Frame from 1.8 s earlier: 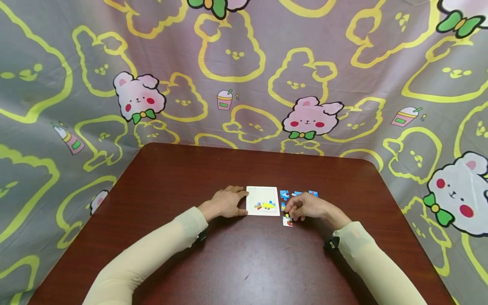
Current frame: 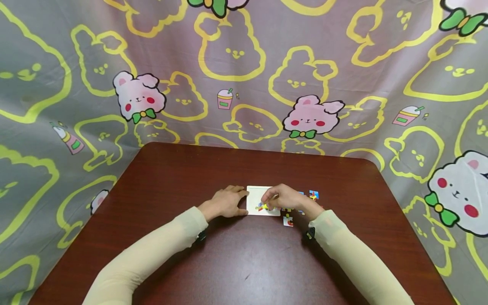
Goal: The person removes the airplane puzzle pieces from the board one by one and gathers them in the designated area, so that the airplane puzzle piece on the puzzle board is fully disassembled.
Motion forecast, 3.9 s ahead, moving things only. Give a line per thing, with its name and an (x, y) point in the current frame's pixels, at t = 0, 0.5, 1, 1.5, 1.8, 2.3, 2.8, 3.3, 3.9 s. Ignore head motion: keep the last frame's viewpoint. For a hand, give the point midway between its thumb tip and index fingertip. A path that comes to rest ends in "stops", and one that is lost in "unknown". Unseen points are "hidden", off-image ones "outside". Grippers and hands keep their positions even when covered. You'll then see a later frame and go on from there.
yellow, red and white edge puzzle piece: (262, 207) (262, 205) (261, 207) (262, 207) (266, 207) (280, 208) (295, 213) (302, 219) (302, 221)
right hand: (264, 205) (264, 206) (264, 205) (264, 204) (269, 203) (281, 204) (295, 209) (302, 215) (303, 217)

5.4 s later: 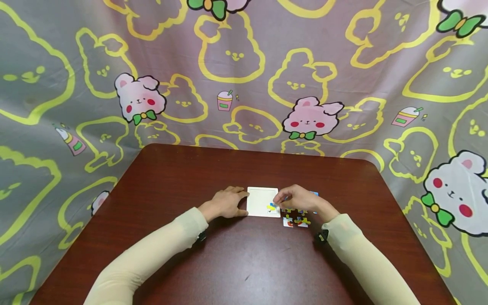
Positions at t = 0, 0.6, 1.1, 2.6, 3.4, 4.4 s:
yellow, blue and white corner puzzle piece: (272, 208) (272, 206) (272, 207) (295, 211) (312, 216) (317, 222)
right hand: (277, 206) (273, 206) (272, 205) (295, 207) (313, 212) (318, 217)

